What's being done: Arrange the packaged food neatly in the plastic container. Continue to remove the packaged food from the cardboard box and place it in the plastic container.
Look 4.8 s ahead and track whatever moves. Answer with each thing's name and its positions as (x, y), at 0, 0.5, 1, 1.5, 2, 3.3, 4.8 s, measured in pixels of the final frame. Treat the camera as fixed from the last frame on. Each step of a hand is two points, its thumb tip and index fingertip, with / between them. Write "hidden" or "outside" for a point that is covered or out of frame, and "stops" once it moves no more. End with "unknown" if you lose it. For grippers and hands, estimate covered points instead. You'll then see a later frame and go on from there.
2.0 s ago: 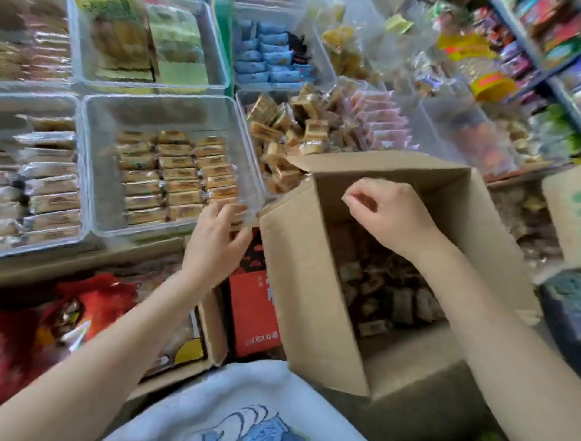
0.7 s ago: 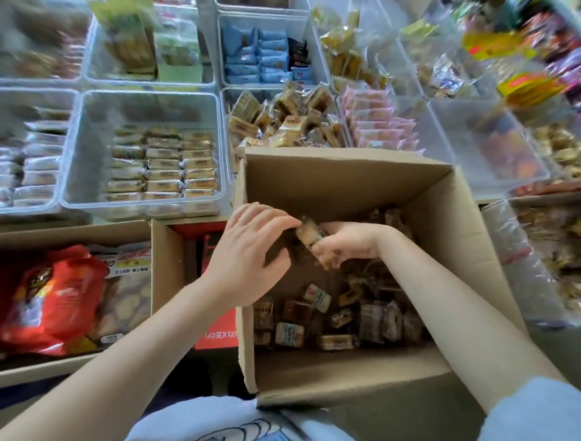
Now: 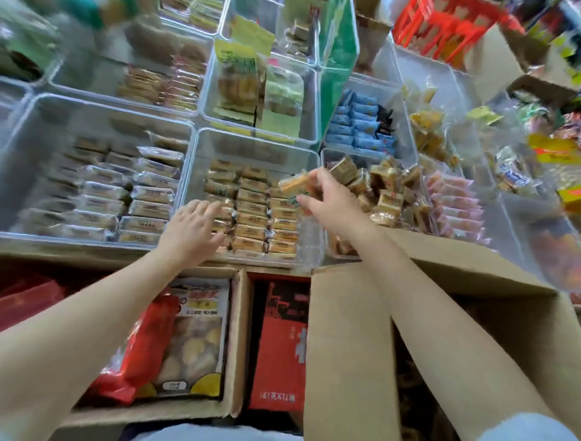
cardboard box flap: (350, 355) (350, 355) (350, 355) (350, 355) (350, 355) (352, 364) (323, 295)
yellow wrapped cracker pack: (296, 185) (281, 168) (270, 201) (281, 255) (289, 254) stops
brown wrapped cracker pack: hidden hidden hidden hidden hidden (403, 312) (98, 157)
left hand: (224, 229)/(216, 201) (224, 231)/(217, 215) (224, 232)/(217, 218) (223, 228)/(216, 219) (287, 259)/(282, 247) (413, 349)/(387, 290) (53, 222)/(63, 213)
right hand: (298, 194)/(303, 186) (298, 169)/(293, 166) (278, 207)/(280, 194) (280, 250)/(283, 248) (384, 237)/(381, 240) (405, 340)/(407, 300) (117, 159)/(108, 152)

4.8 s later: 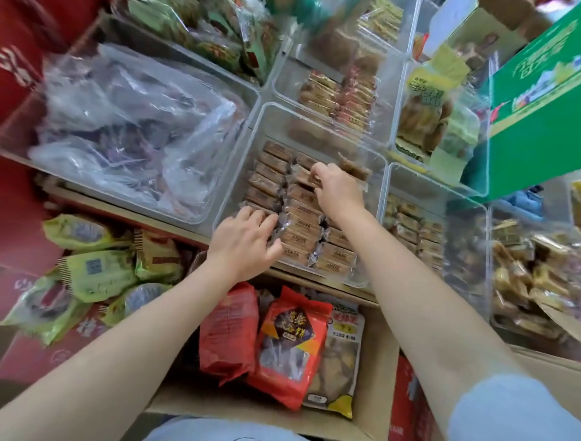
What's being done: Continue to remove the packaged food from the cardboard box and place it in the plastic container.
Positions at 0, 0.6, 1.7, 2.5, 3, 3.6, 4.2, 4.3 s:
cardboard box flap: (549, 382) (549, 382) outside outside (511, 434) (511, 434) outside outside
brown wrapped cracker pack: (306, 177) (310, 194) hidden hidden hidden hidden hidden hidden
yellow wrapped cracker pack: hidden hidden hidden outside (504, 283) (432, 291) (442, 294) (442, 294)
left hand: (276, 241)/(266, 225) (279, 239)/(270, 215) outside outside (414, 285)/(403, 255) (413, 286)/(393, 264) outside/(574, 397) outside
right hand: (324, 185)/(316, 175) (322, 211)/(317, 203) (477, 425)/(465, 400) outside (523, 303)/(523, 280) (444, 292)/(437, 283) outside outside

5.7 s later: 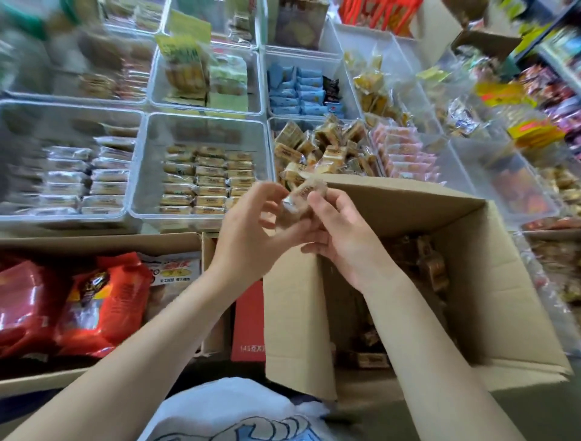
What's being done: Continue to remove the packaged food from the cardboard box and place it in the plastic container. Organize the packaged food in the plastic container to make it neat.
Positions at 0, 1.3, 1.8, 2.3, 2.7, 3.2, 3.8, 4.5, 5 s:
cardboard box flap: (296, 305) (296, 305) (296, 305) (296, 305) (296, 305) (318, 288) (311, 285) (305, 285) (305, 285)
brown wrapped cracker pack: (300, 200) (70, 145) (64, 147) (79, 143) (79, 143) hidden hidden hidden hidden
yellow wrapped cracker pack: hidden hidden hidden hidden hidden (347, 352) (332, 351) (281, 190) (150, 191)
left hand: (309, 222)/(290, 198) (21, 143)/(53, 152) (29, 148)/(53, 154) (29, 160)/(25, 156) (243, 252)/(245, 223) (334, 294)/(339, 243) (339, 291)/(338, 240) (279, 202)/(266, 190) (150, 209)/(148, 191)
right hand: (312, 192)/(306, 194) (70, 142)/(74, 136) (45, 159)/(74, 137) (62, 170)/(79, 154) (267, 192)/(264, 199) (340, 282)/(338, 280) (329, 344)/(323, 336) (297, 204)/(296, 180) (161, 204)/(158, 186)

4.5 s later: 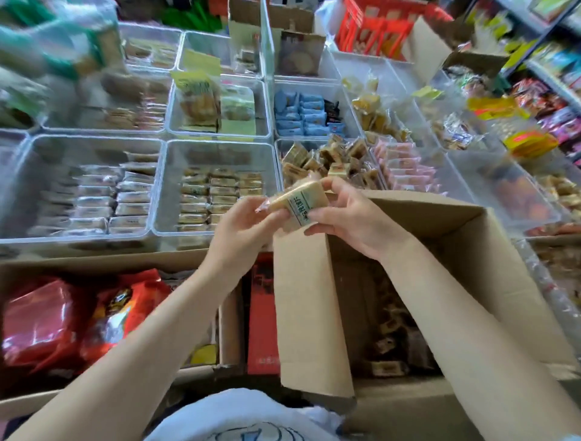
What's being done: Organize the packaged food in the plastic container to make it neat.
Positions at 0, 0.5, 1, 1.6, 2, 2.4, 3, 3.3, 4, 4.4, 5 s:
cardboard box flap: (309, 309) (309, 309) (309, 309) (309, 309) (309, 309) (323, 298) (322, 295) (322, 297) (295, 291) stops
yellow wrapped cracker pack: (297, 204) (175, 210) (241, 198) (244, 207) (256, 207) stops
brown wrapped cracker pack: hidden hidden hidden hidden hidden hidden (329, 323) (344, 272) (208, 233) (129, 208) (90, 142)
left hand: (294, 214)/(281, 205) (174, 227)/(172, 210) (172, 218)/(168, 202) (172, 218)/(169, 203) (258, 260)/(263, 235) (355, 289)/(325, 239) (351, 286)/(326, 240) (347, 284)/(327, 238) (197, 207)/(210, 212) (73, 220)/(72, 214) (63, 215)/(59, 223)
right hand: (309, 216)/(307, 195) (184, 221)/(181, 205) (254, 194)/(248, 190) (233, 197)/(244, 195) (322, 209)/(322, 213) (364, 280)/(365, 278) (333, 337)/(320, 315) (350, 267)/(336, 255) (216, 220)/(212, 227) (126, 205)/(134, 202) (91, 145)/(89, 131)

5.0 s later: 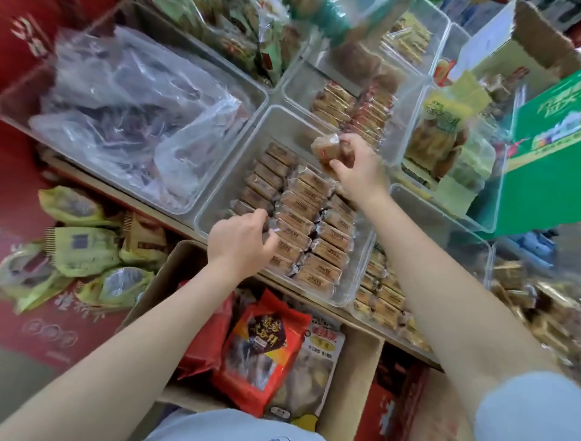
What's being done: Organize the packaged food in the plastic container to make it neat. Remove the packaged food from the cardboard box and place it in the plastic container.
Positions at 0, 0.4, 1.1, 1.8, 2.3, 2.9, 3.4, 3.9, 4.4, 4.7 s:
brown wrapped cracker pack: (330, 151) (308, 167) (329, 176) (329, 176) (329, 176) (329, 176) (329, 176) (329, 176) (329, 176) hidden
yellow wrapped cracker pack: outside outside outside outside outside outside (472, 334) (421, 288) (433, 299) (440, 300)
left hand: (270, 230)/(258, 231) (270, 230)/(259, 230) (420, 370)/(421, 335) outside outside outside/(527, 428) (392, 328)/(386, 280) (387, 329)/(375, 280) (390, 332)/(379, 281) (428, 391)/(426, 338)
right hand: (334, 160)/(338, 140) (328, 173)/(314, 151) outside/(579, 439) outside outside outside (502, 328)/(477, 318) (437, 298)/(434, 288) (450, 315)/(448, 302) outside

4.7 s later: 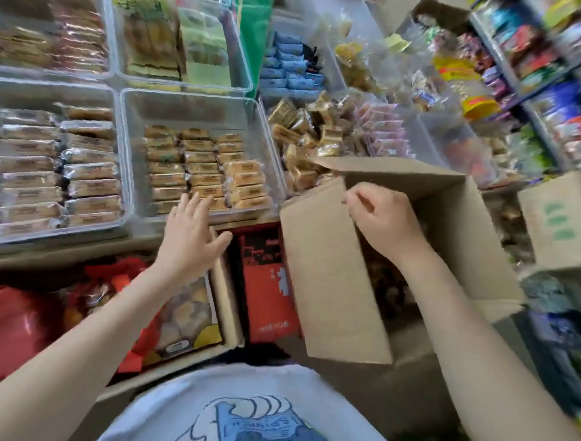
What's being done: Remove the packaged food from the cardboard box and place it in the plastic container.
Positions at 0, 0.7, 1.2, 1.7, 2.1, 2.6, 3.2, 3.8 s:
cardboard box flap: (331, 277) (329, 262) (331, 268) (326, 270) (326, 270) hidden hidden hidden
brown wrapped cracker pack: hidden hidden (410, 254) (300, 227) (85, 230) (62, 79) (94, 92) (67, 65)
left hand: (229, 229)/(209, 194) (405, 281)/(399, 261) (426, 279)/(410, 240) (294, 212)/(288, 209) (66, 209)/(75, 201) (8, 146)/(5, 129) (96, 124)/(69, 102) (91, 130)/(73, 110)
right hand: (350, 193)/(346, 207) (421, 302)/(403, 276) (416, 252)/(393, 241) (346, 182)/(332, 198) (97, 221)/(91, 210) (68, 80)/(80, 80) (100, 96)/(103, 97) (79, 76)/(85, 61)

